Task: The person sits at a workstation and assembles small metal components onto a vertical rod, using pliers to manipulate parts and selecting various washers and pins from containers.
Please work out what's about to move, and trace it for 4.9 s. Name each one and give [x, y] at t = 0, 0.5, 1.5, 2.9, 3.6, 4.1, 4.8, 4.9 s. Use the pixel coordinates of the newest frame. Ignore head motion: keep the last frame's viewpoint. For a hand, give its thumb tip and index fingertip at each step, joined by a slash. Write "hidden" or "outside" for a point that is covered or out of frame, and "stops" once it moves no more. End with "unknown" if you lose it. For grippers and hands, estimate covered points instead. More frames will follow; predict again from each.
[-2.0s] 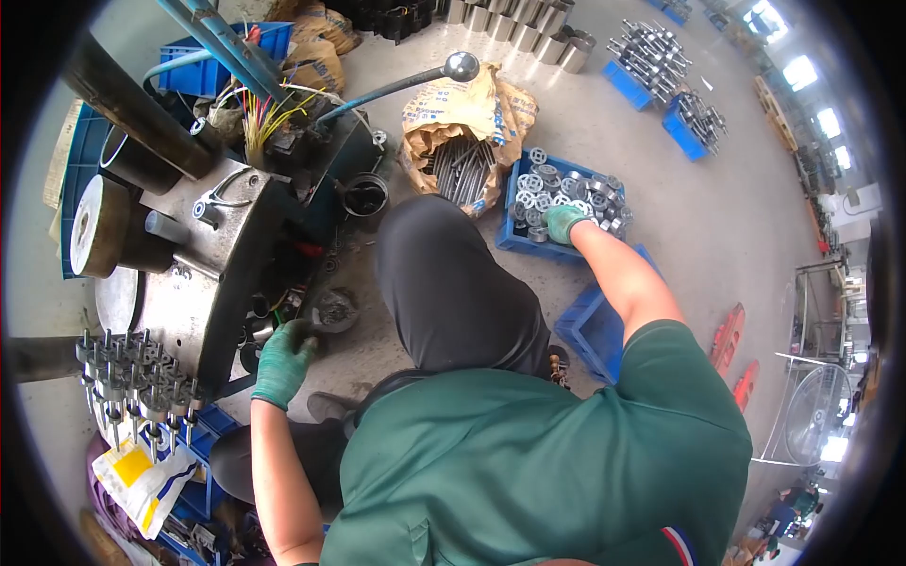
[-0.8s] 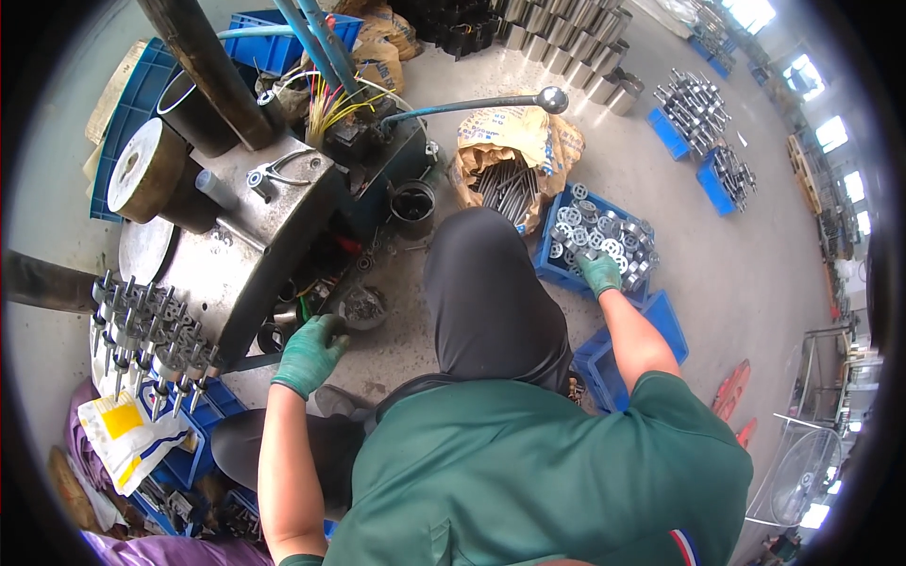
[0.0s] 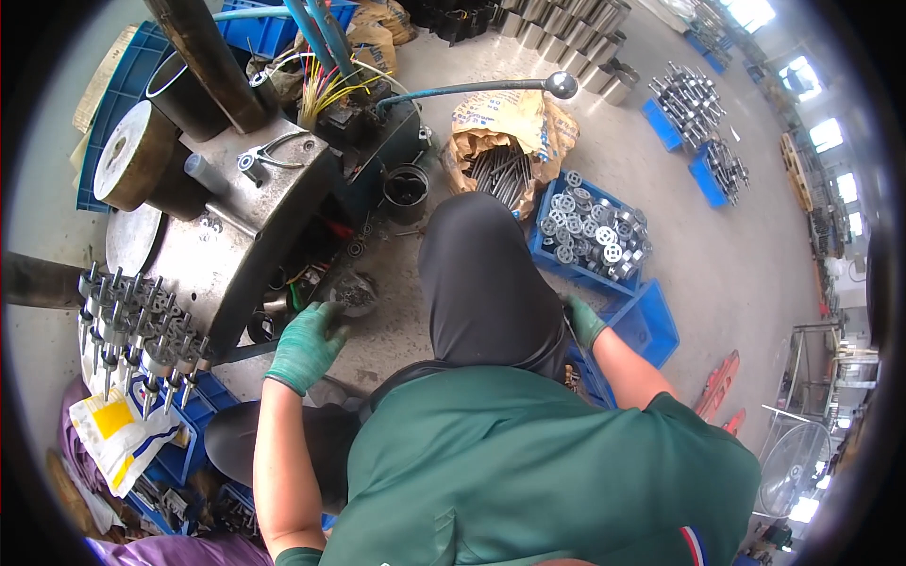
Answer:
round slotted metal rotor: [568, 311] [536, 178] [109, 138] [96, 155] stops
steel shaft with bearing: hidden hidden [310, 230] [164, 230] [56, 149] [72, 110] [80, 102] [78, 99]
blue press lever with ball knob: [471, 86] [471, 86] [471, 86] [449, 91] [401, 37] [429, 66] [443, 114] [447, 120]
left hand: [347, 333]/[340, 308] [373, 312]/[367, 284] [338, 237]/[345, 231] [214, 238]/[180, 223] [81, 139]/[69, 135] [98, 123]/[89, 117] [108, 119]/[109, 122] [106, 117]/[106, 120]
right hand: [563, 288]/[555, 301] [574, 208]/[523, 146] [139, 130]/[131, 92] [480, 93]/[468, 75] outside outside [511, 169]/[499, 156] [517, 182]/[517, 175]

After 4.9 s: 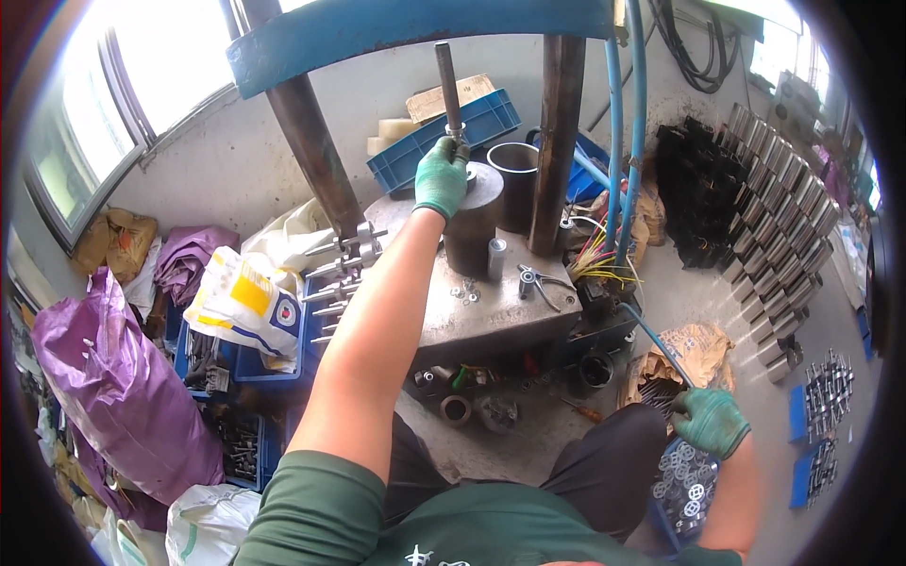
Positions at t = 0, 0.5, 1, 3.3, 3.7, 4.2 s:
blue press lever with ball knob: [658, 344] [661, 349] [664, 337] [664, 335] [663, 334] [680, 267]
right hand: [677, 418]/[679, 413] [673, 417]/[682, 419] [689, 396]/[687, 384] [691, 400]/[685, 391] [694, 390]/[689, 376] [704, 175]/[709, 166]

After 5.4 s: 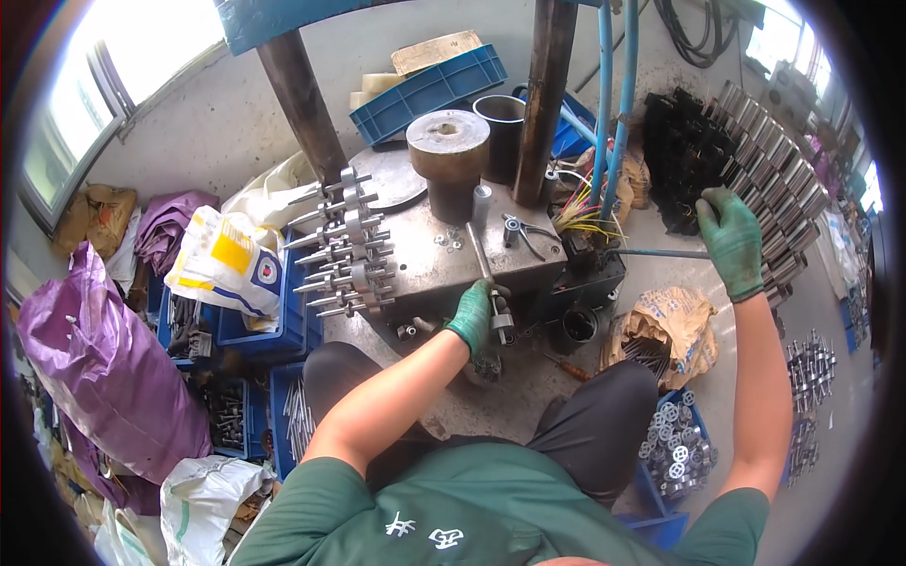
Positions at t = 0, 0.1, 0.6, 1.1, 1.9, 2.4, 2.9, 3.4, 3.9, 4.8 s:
round slotted metal rotor: [501, 321] [502, 316] [439, 293] [354, 261] hidden hidden hidden hidden hidden hidden
steel shaft with bearing: [494, 300] [496, 297] [496, 342] [323, 266] hidden hidden hidden hidden hidden hidden
blue press lever with ball knob: [670, 253] [672, 266] [677, 286] stops
silver circlip pliers: [525, 231] [525, 231] [525, 231] [525, 231] [524, 230] [526, 228] [535, 221] [586, 213] [581, 221] [580, 224]
left hand: [489, 282]/[504, 293] [491, 276]/[504, 288] [498, 350]/[499, 343] [309, 262]/[318, 262] [486, 300]/[492, 290] [466, 268]/[457, 235] [464, 293]/[456, 255] [451, 299]/[450, 266] [447, 293]/[455, 278] [433, 238]/[436, 232]
right hand: [702, 203]/[705, 195] [705, 233]/[709, 224] [595, 305]/[592, 278] [513, 327]/[505, 312] [541, 245]/[540, 231] [530, 243]/[535, 222] [537, 236]/[544, 218] [608, 216]/[577, 207] [599, 224]/[570, 216] [599, 224]/[569, 218]

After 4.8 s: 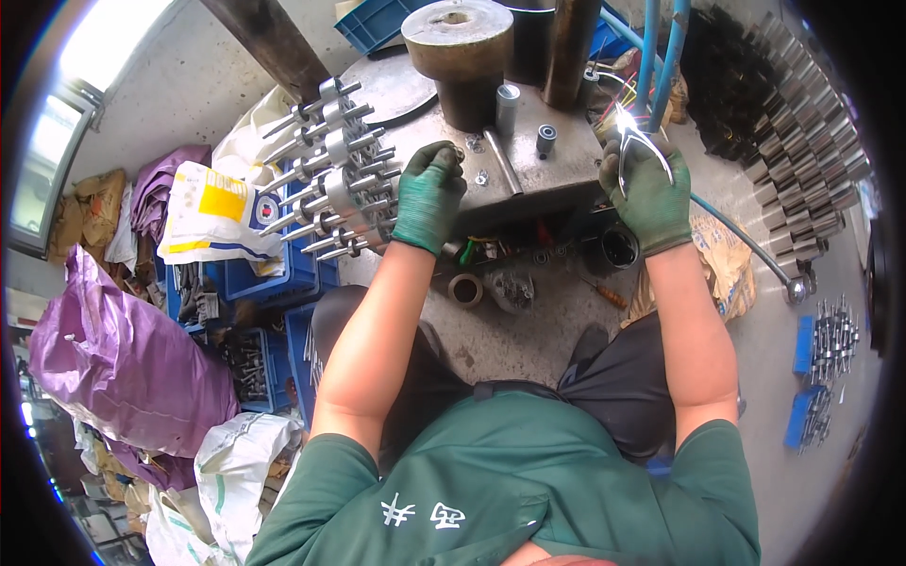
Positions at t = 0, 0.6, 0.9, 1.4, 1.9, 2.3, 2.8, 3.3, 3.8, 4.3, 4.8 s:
silver circlip pliers: [633, 137] [586, 142] [502, 212] [548, 184] [557, 167] [521, 201] [514, 208] [477, 231] [453, 246] [444, 248] [468, 238]
bunch of small metal retaining rings: hidden [469, 178] [494, 216] hidden hidden hidden hidden hidden [491, 231] [487, 230] [484, 222]
left hand: [447, 152]/[450, 145] [454, 166]/[474, 153] [479, 197]/[508, 186] [508, 207]/[521, 200] [490, 196]/[497, 197] [477, 194]/[483, 195] [479, 194]/[484, 197] [505, 214]/[509, 194] [496, 210]/[513, 199] [493, 209]/[512, 198] [473, 197]/[489, 181]
right hand: [656, 140]/[618, 128] [598, 168]/[573, 155] [527, 225]/[518, 205] [533, 204]/[534, 175] [572, 169]/[541, 166] [563, 230]/[530, 181] [565, 224]/[525, 190] [544, 228]/[549, 207] [530, 245]/[539, 235] [513, 243]/[517, 226] [495, 250]/[478, 232]

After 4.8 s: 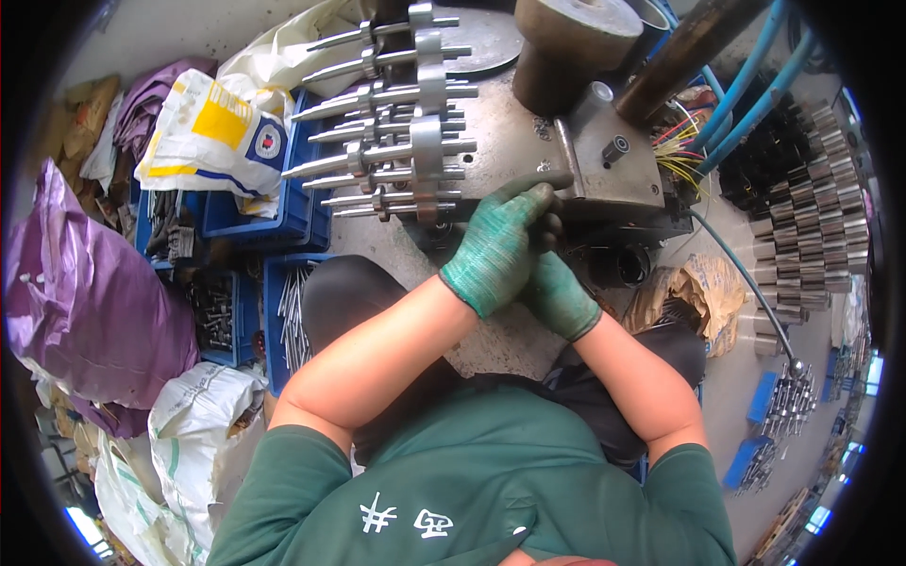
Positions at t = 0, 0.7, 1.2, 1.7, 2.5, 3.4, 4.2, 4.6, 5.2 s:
silver circlip pliers: [516, 228] [590, 229] [580, 228] [576, 225] [495, 203] [474, 218] [572, 215] [583, 224] [575, 228]
bunch of small metal retaining rings: [550, 221] [542, 209] [538, 206] hidden hidden hidden hidden [534, 208] [534, 210]
left hand: [547, 191]/[561, 177] [536, 204]/[538, 201] [531, 199]/[537, 201] [532, 200]/[536, 201] [557, 232]/[567, 208] [563, 218]/[574, 207] [524, 185]/[526, 179] [526, 191]/[532, 194] [536, 189]/[531, 196]
right hand: [538, 248]/[519, 222] [620, 270]/[609, 217] [609, 269]/[599, 218] [603, 268]/[595, 217] [558, 238]/[565, 223] [570, 232]/[565, 207] [566, 276]/[575, 205] [613, 262]/[601, 214] [608, 259]/[593, 216]

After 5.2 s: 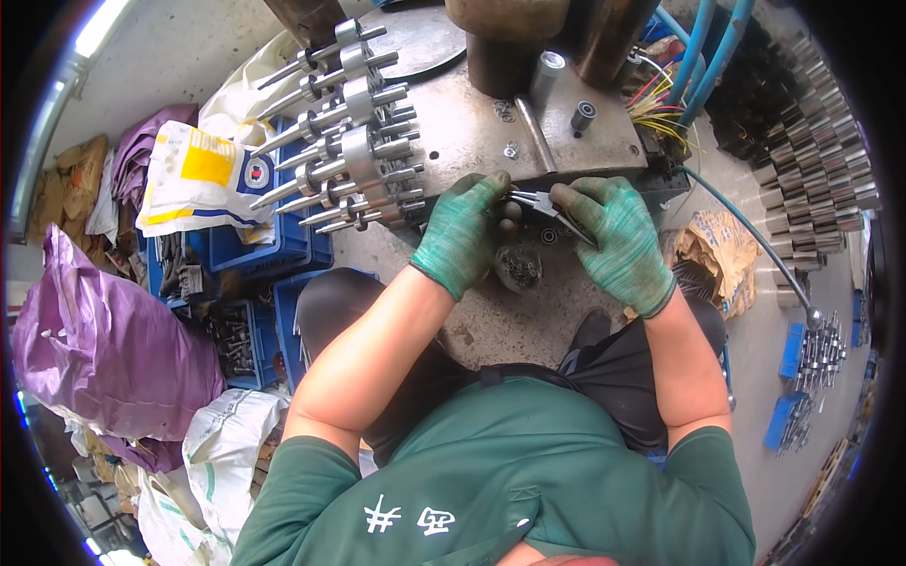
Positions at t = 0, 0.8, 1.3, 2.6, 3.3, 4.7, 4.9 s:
silver circlip pliers: [546, 205] [520, 205] [473, 192] [528, 181] [536, 208] [472, 209] [470, 209]
left hand: [502, 173]/[501, 180] [510, 238]/[517, 218] [519, 221]/[539, 216] [506, 199]/[509, 199] [487, 190]/[490, 192] [505, 216]/[531, 218] [486, 208]/[525, 206]
right hand: [589, 231]/[561, 189] [520, 237]/[497, 187] [481, 237]/[456, 173] [551, 231]/[538, 165] [577, 226]/[548, 189] [481, 245]/[461, 196] [480, 243]/[456, 191]

